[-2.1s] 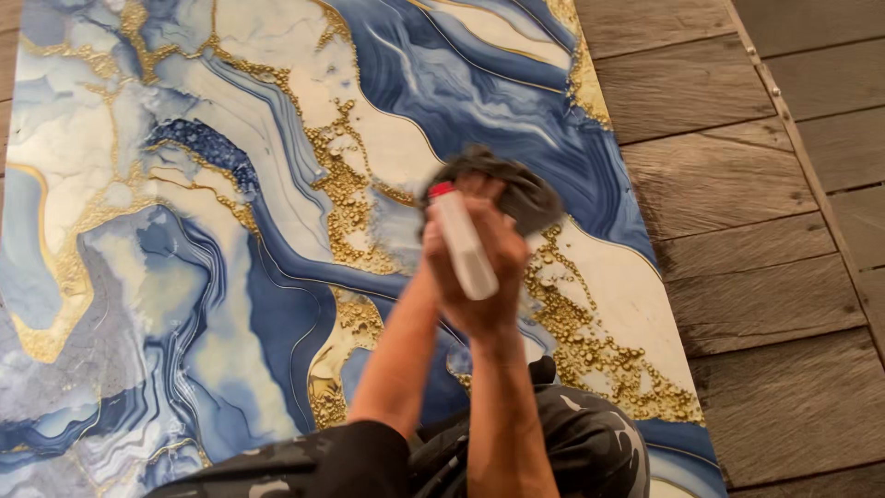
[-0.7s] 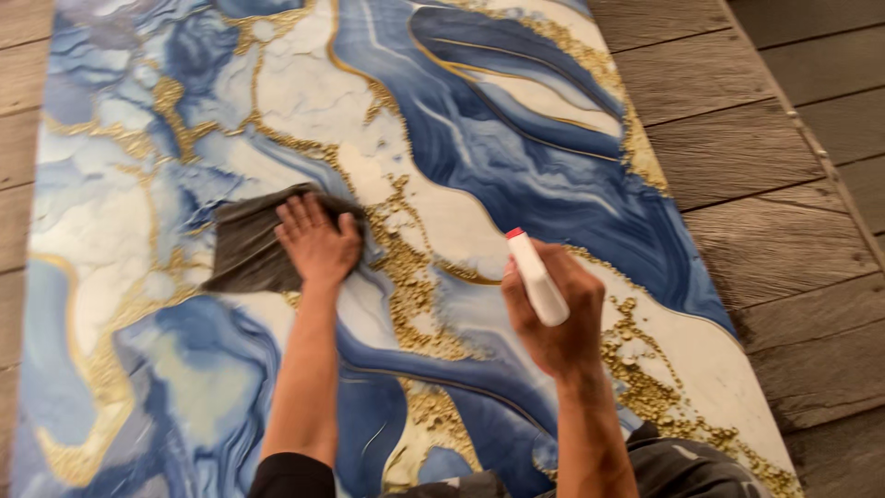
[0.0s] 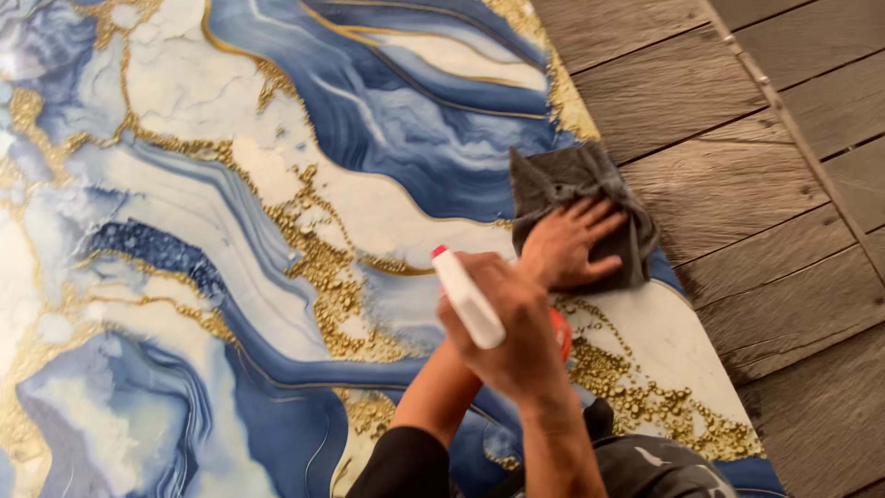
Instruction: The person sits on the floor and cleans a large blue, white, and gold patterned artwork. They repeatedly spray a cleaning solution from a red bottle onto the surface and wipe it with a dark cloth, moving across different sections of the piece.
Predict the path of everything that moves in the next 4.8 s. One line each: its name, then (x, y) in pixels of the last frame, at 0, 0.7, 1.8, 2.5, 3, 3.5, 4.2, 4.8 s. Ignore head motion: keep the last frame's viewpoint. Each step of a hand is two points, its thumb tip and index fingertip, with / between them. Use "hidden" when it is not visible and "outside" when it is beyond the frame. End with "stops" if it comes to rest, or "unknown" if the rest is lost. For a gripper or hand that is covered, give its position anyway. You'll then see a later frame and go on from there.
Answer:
dark gray cloth: (581, 219) (85, 278) (197, 218) (576, 176) (414, 104) (85, 262) (46, 376) (480, 226)
red spray bottle with white trigger head: (495, 310) (416, 321) (445, 301) (464, 304) (517, 301) (443, 312) (326, 279) (421, 302)
left hand: (612, 262)/(616, 212) (112, 264)/(56, 258) (267, 185)/(215, 171) (605, 230)/(618, 183) (440, 107)/(406, 68) (119, 247)/(62, 246) (115, 322)/(55, 335) (500, 242)/(476, 204)
right hand: (446, 292)/(449, 261) (384, 302)/(379, 288) (417, 255)/(427, 240) (434, 283)/(445, 257) (487, 269)/(492, 249) (412, 282)/(413, 266) (282, 244)/(290, 234) (375, 239)/(383, 224)

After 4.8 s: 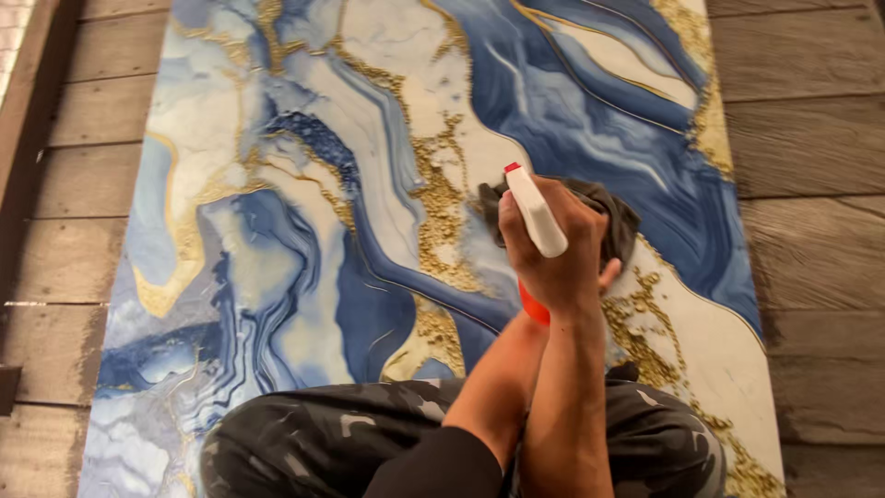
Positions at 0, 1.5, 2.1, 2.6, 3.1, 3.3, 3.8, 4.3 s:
dark gray cloth: (581, 224) (429, 175) (426, 180) (424, 185) (483, 175) (496, 176) (497, 175) (504, 173)
red spray bottle with white trigger head: (536, 242) (443, 148) (370, 129) (518, 164) (671, 172) (671, 156) (673, 168) (677, 176)
left hand: (594, 245)/(585, 203) (481, 184)/(460, 141) unknown
right hand: (522, 178)/(529, 170) (433, 75)/(444, 71) (349, 72)/(359, 74) (504, 104)/(510, 109) (688, 102)/(669, 129) (693, 88)/(677, 109) (699, 95)/(687, 129) (687, 99)/(686, 122)

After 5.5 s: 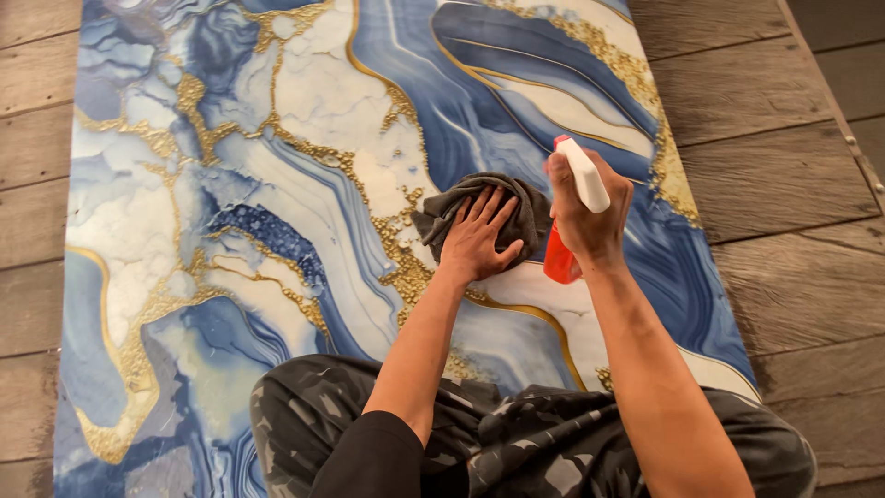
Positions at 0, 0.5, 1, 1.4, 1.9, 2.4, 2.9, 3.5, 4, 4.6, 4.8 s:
dark gray cloth: (481, 220) (352, 216) (232, 238) (128, 313) (106, 304) (232, 162) (568, 163) (626, 160) (503, 102) (250, 168) (174, 214)
red spray bottle with white trigger head: (571, 212) (427, 172) (306, 197) (219, 243) (438, 215) (426, 222) (582, 215) (698, 199) (675, 196) (433, 170) (361, 171)
left hand: (517, 243)/(511, 194) (383, 223)/(357, 184) (265, 234)/(226, 207) (161, 292)/(114, 287) (138, 265)/(91, 269) (294, 143)/(257, 126) (610, 224)/(619, 188) (668, 205)/(676, 160) (538, 115)/(519, 72) (284, 159)/(247, 138) (206, 198)/(164, 188)
right hand: (553, 154)/(551, 165) (398, 114)/(410, 144) (259, 154)/(285, 174) (168, 217)/(186, 208) (427, 177)/(435, 177) (422, 189)/(428, 188) (567, 168)/(570, 178) (720, 141)/(707, 144) (667, 152)/(675, 145) (406, 137)/(412, 131) (319, 154)/(322, 144)

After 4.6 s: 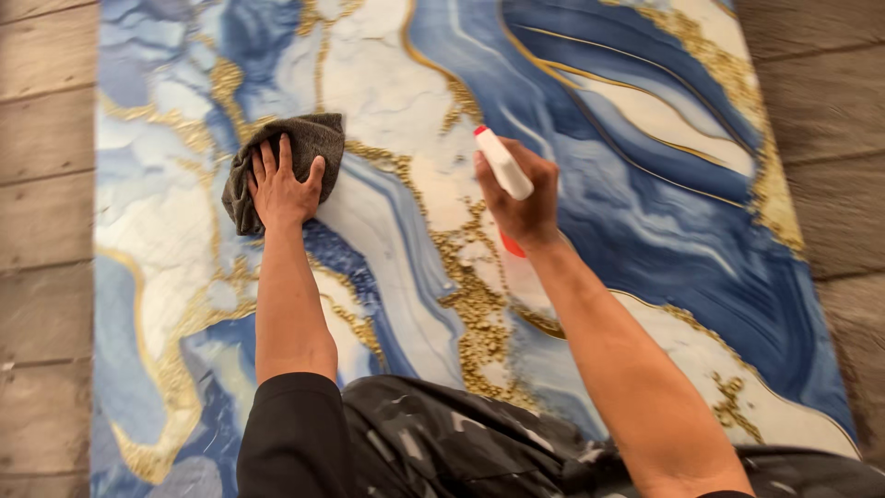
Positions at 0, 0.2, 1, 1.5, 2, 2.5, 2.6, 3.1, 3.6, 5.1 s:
dark gray cloth: (283, 169) (201, 218) (266, 171) (599, 83) (707, 109) (481, 60) (422, 70) (178, 216) (180, 264) (588, 267)
red spray bottle with white trigger head: (507, 192) (424, 191) (657, 242) (723, 240) (701, 238) (682, 237) (679, 239) (613, 226) (487, 232) (711, 368)
left hand: (321, 160)/(280, 134) (236, 201)/(190, 188) (337, 149)/(296, 130) (666, 125)/(662, 76) (727, 161)/(744, 109) (503, 84)/(480, 41) (448, 89)/(418, 50) (211, 208)/(165, 203) (245, 247)/(197, 235) (625, 329)/(618, 280)
right hand: (480, 153)/(485, 146) (377, 170)/(380, 158) (631, 199)/(629, 195) (734, 186)/(718, 186) (696, 192)/(692, 188) (670, 195)/(665, 191) (668, 197)/(661, 193) (588, 180)/(582, 180) (459, 195)/(459, 191) (668, 327)/(679, 301)

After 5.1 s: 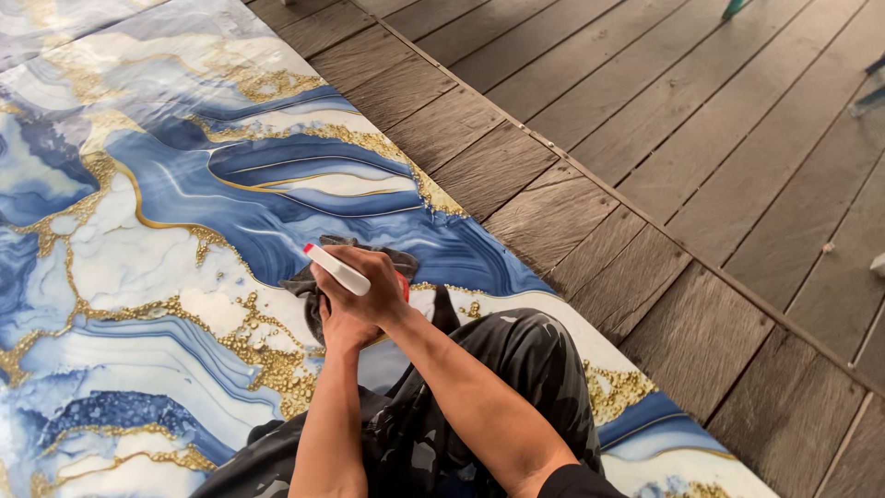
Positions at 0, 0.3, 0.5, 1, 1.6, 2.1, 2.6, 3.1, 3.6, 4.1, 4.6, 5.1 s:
dark gray cloth: (346, 284) (318, 279) (317, 277) (312, 279) (317, 280) (306, 281) (323, 231) (348, 166) (255, 159) (29, 327) outside outside
red spray bottle with white trigger head: (359, 277) (300, 297) (230, 303) (33, 274) (179, 219) (330, 179) (327, 154) (347, 138) (344, 158) (303, 190) (186, 293) (88, 342)
left hand: (393, 307)/(374, 281) (285, 285)/(297, 271) (324, 288)/(292, 264) (345, 289)/(316, 261) (350, 312)/(321, 281) (345, 289)/(312, 262) (379, 244)/(366, 222) (377, 182)/(372, 153) (284, 155)/(255, 141) (62, 300)/(9, 311) (8, 397)/outside (29, 401)/outside
right hand: (313, 267)/(316, 253) (247, 293)/(248, 278) (166, 307)/(169, 280) outside (115, 238)/(99, 211) (295, 172)/(294, 168) (307, 124)/(310, 122) (330, 112)/(333, 112) (323, 138)/(324, 132) (277, 183)/(281, 180) (165, 294)/(169, 290) (55, 339)/(56, 337)

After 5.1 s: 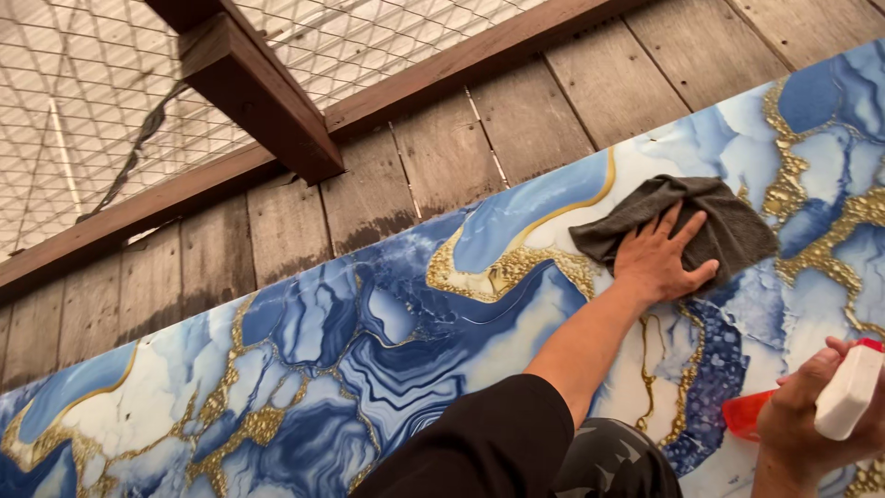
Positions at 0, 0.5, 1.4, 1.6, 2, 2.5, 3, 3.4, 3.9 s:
dark gray cloth: (675, 234) (689, 177) (710, 236) (791, 317) outside outside outside outside outside
red spray bottle with white trigger head: (809, 404) (827, 435) outside outside outside outside outside outside outside
left hand: (714, 268)/(700, 210) (745, 207)/(728, 153) (788, 311)/(787, 250) (879, 423)/(883, 350) outside outside outside outside outside
right hand: (830, 373)/(830, 360) (849, 406)/(852, 406) outside outside outside outside outside outside outside

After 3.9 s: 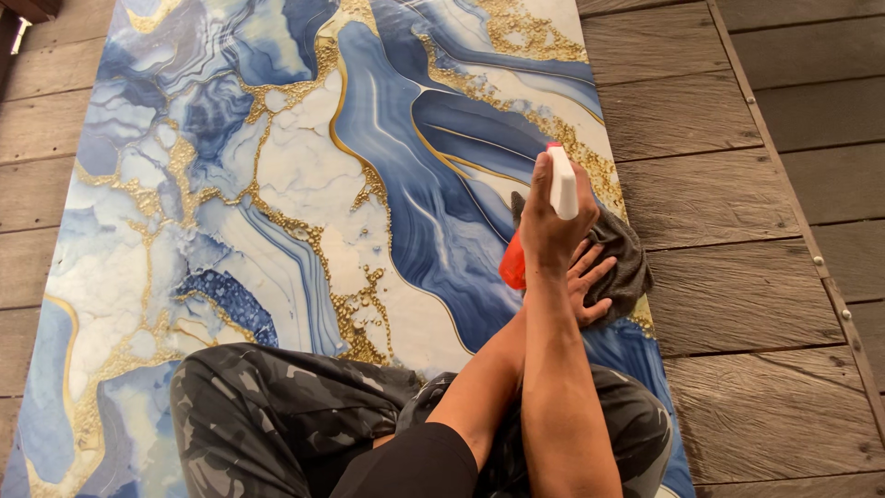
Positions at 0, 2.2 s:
dark gray cloth: (597, 263) (412, 246)
left hand: (610, 305)/(610, 258) (443, 261)/(416, 221)

